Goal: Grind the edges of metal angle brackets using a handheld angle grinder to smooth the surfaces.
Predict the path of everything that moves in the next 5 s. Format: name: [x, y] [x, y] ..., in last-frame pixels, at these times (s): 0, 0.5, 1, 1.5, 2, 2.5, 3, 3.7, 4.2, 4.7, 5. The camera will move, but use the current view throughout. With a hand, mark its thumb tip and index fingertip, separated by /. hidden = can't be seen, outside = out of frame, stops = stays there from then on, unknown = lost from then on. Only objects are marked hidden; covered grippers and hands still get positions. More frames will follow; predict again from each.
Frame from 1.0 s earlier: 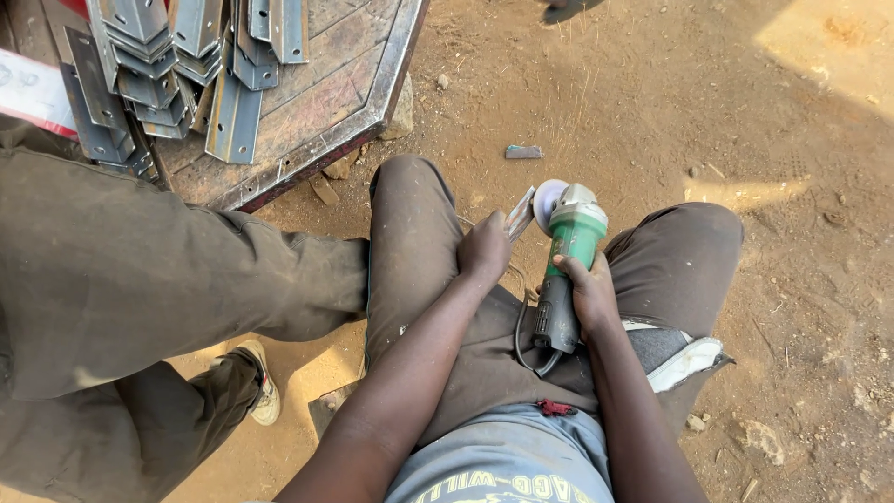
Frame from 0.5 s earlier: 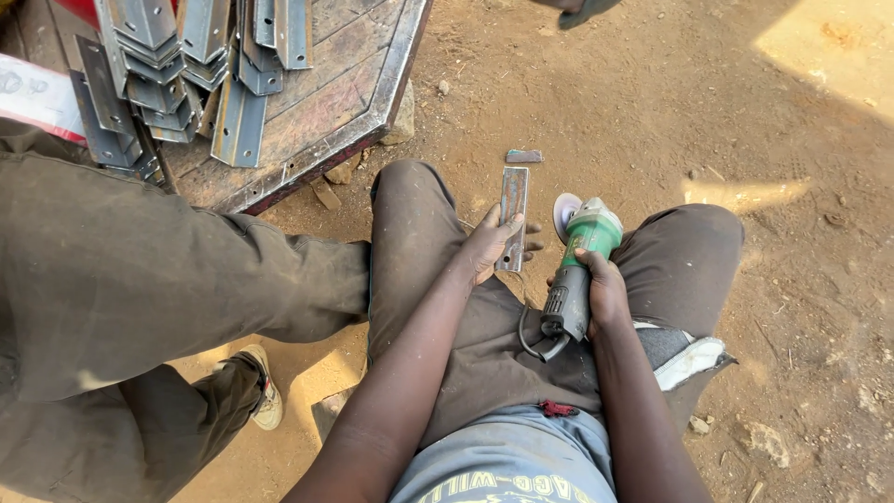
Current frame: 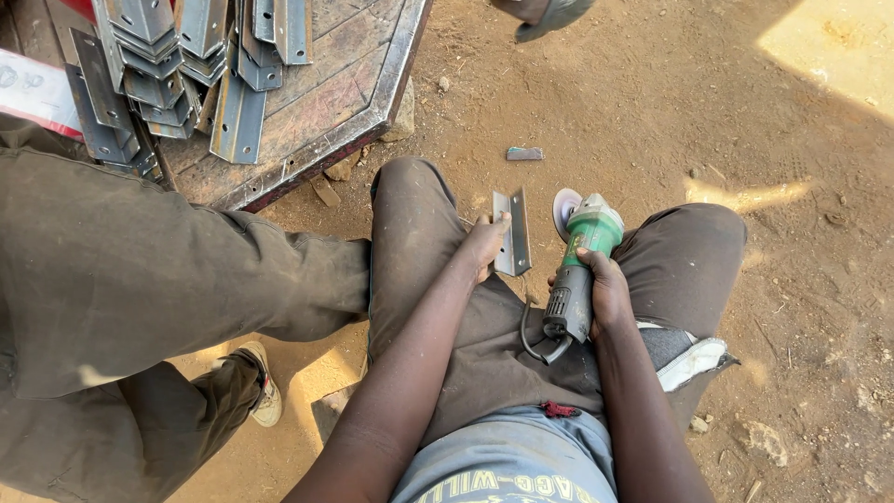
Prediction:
steel angle bracket with holes: [511, 232] [511, 218] [517, 222] [513, 215] [505, 203] [527, 207] [514, 203] [520, 204] [517, 195] [516, 197] [509, 193]
left hand: [509, 212]/[503, 223] [503, 200]/[503, 209] [515, 210]/[509, 218] [513, 206]/[506, 215] [502, 194]/[495, 199] [524, 209]/[520, 206] [510, 212]/[513, 190] [513, 215]/[520, 191] [506, 208]/[512, 186] [507, 210]/[514, 186] [502, 205]/[509, 179]
right hand: [572, 251]/[582, 258] [572, 259]/[561, 265] [567, 255]/[560, 262] [556, 262]/[563, 261] [552, 256]/[565, 255] [577, 252]/[575, 260] [590, 254]/[574, 263] [585, 255]/[582, 255] [587, 258]/[578, 260] [595, 255]/[573, 263] [591, 257]/[569, 267]

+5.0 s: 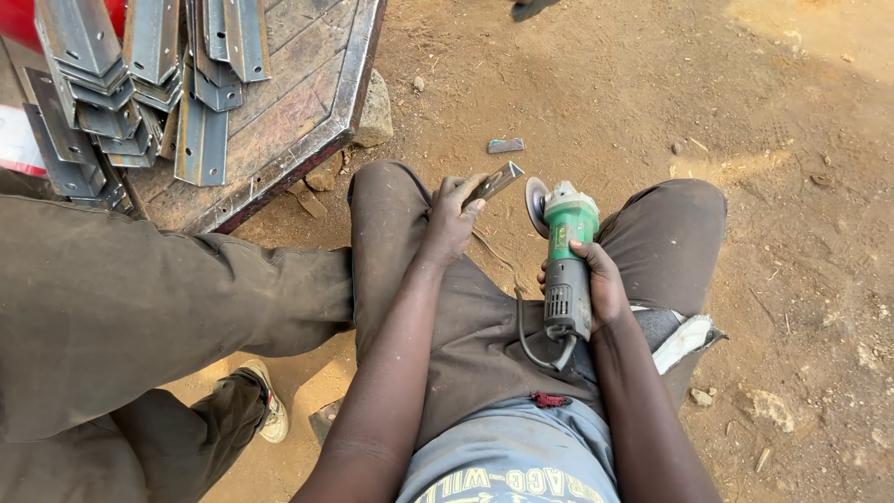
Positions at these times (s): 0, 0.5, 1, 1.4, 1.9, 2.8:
steel angle bracket with holes: [487, 189] [479, 198] [463, 205] [475, 203] [482, 211] [473, 217]
left hand: [481, 201]/[486, 175] [468, 182]/[474, 183] [465, 181]/[471, 183] [462, 169]/[481, 185] [468, 176]/[485, 192] [452, 190]/[455, 200]
right hand: [572, 246]/[552, 258] [577, 242]/[558, 252] [582, 245]/[561, 254] [568, 254]/[555, 254] [569, 259]/[566, 258] [581, 257]/[535, 247]

